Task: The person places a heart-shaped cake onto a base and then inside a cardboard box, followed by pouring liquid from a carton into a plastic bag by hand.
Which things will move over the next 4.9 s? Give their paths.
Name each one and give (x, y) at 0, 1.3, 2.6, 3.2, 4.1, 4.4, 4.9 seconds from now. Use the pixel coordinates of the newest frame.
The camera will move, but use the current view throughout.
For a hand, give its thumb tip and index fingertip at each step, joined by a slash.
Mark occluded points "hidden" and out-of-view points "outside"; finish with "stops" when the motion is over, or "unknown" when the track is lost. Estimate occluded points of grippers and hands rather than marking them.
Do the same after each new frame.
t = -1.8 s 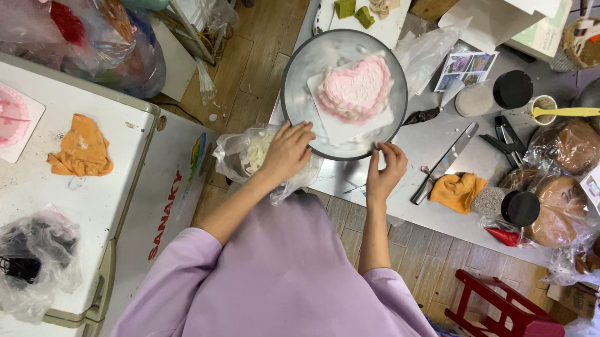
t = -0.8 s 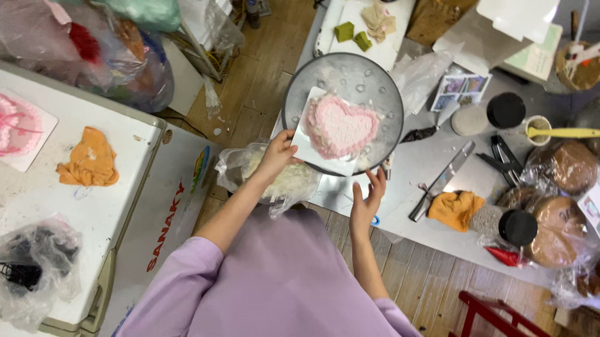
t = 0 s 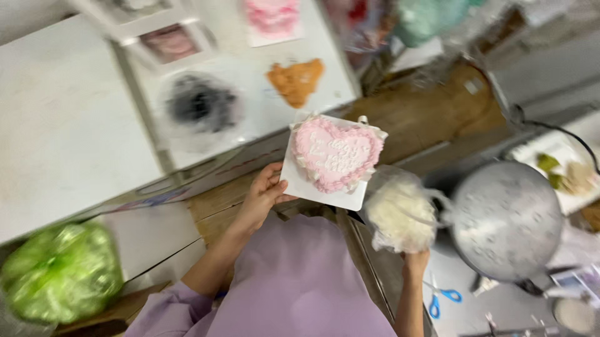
pink heart-shaped cake on white board: (335, 155) (222, 133) (504, 216) (366, 205) outside outside (435, 307)
clear plastic bag of white shavings: (401, 213) (60, 158) stops
white windowed cake box: hidden hidden outside (528, 248) (524, 243) (524, 243) (533, 236)
left hand: (285, 179)/(290, 167) (193, 170)/(197, 154) (412, 215)/(413, 201) (292, 202)/(302, 186) (400, 279)/(410, 275) (435, 288)/(445, 269) (508, 235)/(523, 217)
right hand: (409, 233)/(408, 233) (364, 207)/(363, 202) outside (506, 288)/(510, 277) outside outside (389, 318)/(403, 309)

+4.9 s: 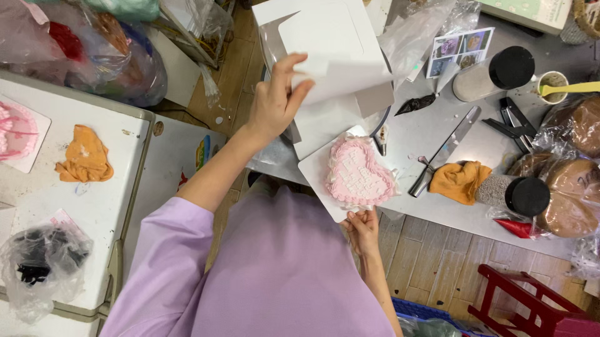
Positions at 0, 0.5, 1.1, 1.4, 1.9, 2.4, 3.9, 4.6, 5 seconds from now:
pink heart-shaped cake on white board: (358, 175) (357, 150) (340, 126) (338, 109) (324, 100) hidden hidden hidden hidden
white windowed cake box: (323, 61) (313, 57) (307, 56) (305, 56) (309, 52) (328, 52) (335, 50) (325, 50) (340, 62)
left hand: (307, 83)/(298, 59) (302, 114)/(318, 90) (299, 122)/(315, 94) (299, 124)/(318, 95) (293, 112)/(316, 84) (292, 128)/(270, 94) (285, 78)/(274, 70) (300, 115)/(277, 81) (299, 106)/(284, 75)
right hand: (351, 212)/(357, 194) (352, 194)/(361, 174) (328, 157)/(334, 150) (316, 135)/(323, 128) (305, 121)/(317, 117) (366, 125)/(385, 85) (356, 100)/(355, 94) (357, 99)/(356, 93) (388, 105)/(377, 82)

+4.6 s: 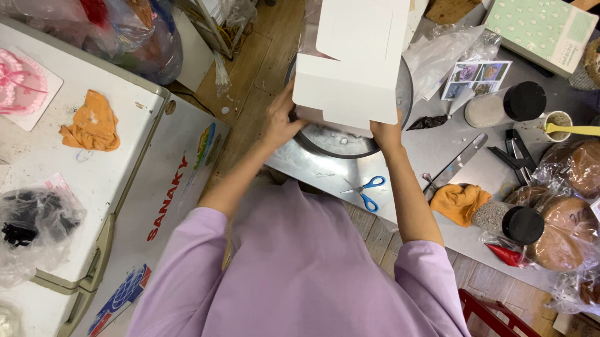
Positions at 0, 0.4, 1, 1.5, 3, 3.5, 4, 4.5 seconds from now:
white windowed cake box: (352, 58) (367, 71) (364, 63) (362, 52) (354, 54) (349, 57) (358, 51) (360, 78)
left hand: (317, 117)/(302, 80) (319, 107)/(310, 75) (313, 95)/(304, 75) (298, 108)/(302, 90) (317, 126)/(322, 113) (315, 126)/(288, 101) (325, 112)/(301, 84) (279, 90)/(286, 73)
right hand: (373, 110)/(374, 105) (406, 120)/(399, 97) (337, 123)/(349, 69) (344, 116)/(340, 71) (342, 127)/(334, 88) (365, 107)/(337, 87) (352, 104)/(347, 81) (437, 102)/(415, 86)

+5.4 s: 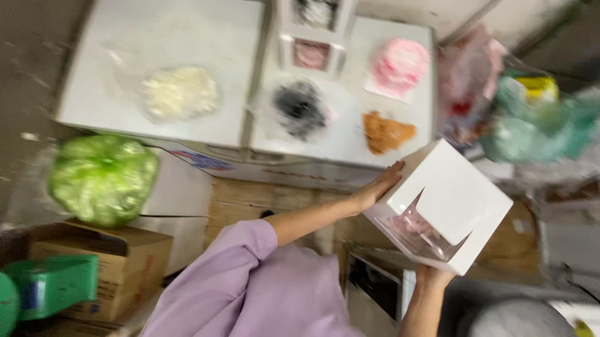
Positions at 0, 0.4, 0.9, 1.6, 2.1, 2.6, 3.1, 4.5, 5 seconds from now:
pink heart-shaped cake on white board: (410, 227) (355, 80) outside outside outside (371, 13) (367, 27) (417, 321) outside
white windowed cake box: (441, 206) (372, 20) outside outside outside outside outside outside outside
windowed box with black-and-white cake: (316, 14) (316, 14) (316, 14) (316, 14) (347, 37) (347, 57) (347, 76) (348, 321) outside
windowed box with small pink cake: (311, 54) (311, 54) (311, 54) (311, 54) (334, 70) (336, 88) (336, 100) (326, 305) outside
left hand: (399, 172)/(401, 159) (299, 9)/(316, 4) outside outside outside (298, 16)/(308, 14) (298, 42)/(306, 43) (350, 248)/(362, 255) outside
right hand: (471, 237)/(461, 212) (413, 56)/(407, 40) outside outside (393, 42)/(384, 39) (386, 57)/(376, 54) (386, 68)/(375, 64) outside outside

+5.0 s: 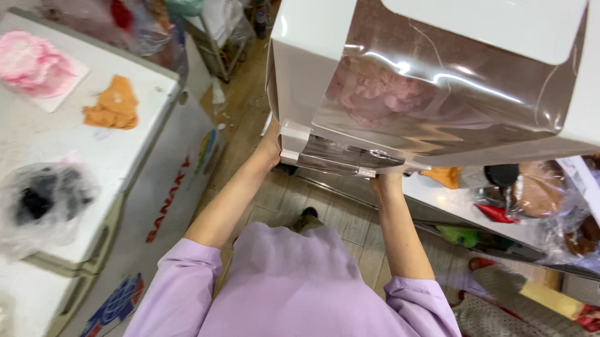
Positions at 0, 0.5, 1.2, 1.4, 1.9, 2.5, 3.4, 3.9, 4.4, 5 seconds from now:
pink heart-shaped cake on white board: (377, 92) (476, 82) (455, 22) (426, 0) outside outside (268, 84) outside outside hidden
white windowed cake box: (436, 75) (532, 77) (513, 19) outside outside outside (264, 86) outside outside outside
windowed box with black-and-white cake: (345, 153) (414, 135) (405, 82) (394, 64) (389, 55) (414, 39) (324, 160) outside outside outside
windowed box with small pink cake: (328, 167) (396, 143) (391, 92) (382, 82) (377, 75) (395, 51) stops
left hand: (291, 107)/(299, 99) (373, 63)/(382, 61) (366, 14)/(375, 20) (349, 10)/(356, 19) outside/(358, 3) outside/(376, 11) (283, 201)/(198, 188) outside outside outside
right hand: (401, 140)/(391, 130) (467, 128)/(456, 118) (452, 84)/(443, 76) (434, 67)/(422, 62) (429, 55)/(419, 52) (500, 21)/(482, 8) (342, 51)/(294, 44) outside outside outside

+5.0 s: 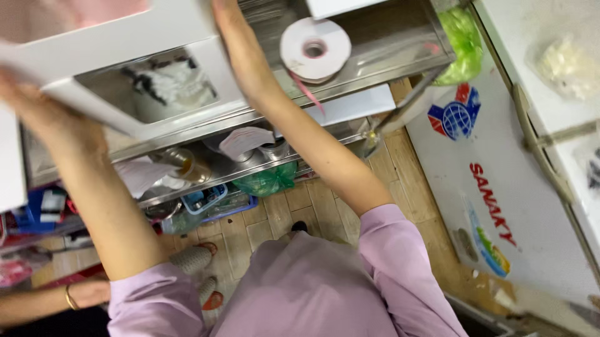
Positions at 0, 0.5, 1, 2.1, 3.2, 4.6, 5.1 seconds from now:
white windowed cake box: (98, 33) hidden hidden hidden hidden outside outside
windowed box with black-and-white cake: (150, 89) hidden hidden hidden hidden outside outside
windowed box with small pink cake: outside outside outside outside (506, 251) hidden hidden
left hand: outside (393, 245)/(397, 205) outside outside (438, 208)/(444, 197) unknown
right hand: (223, 3)/outside (485, 324)/(472, 300) outside outside (500, 288)/(482, 263) outside outside

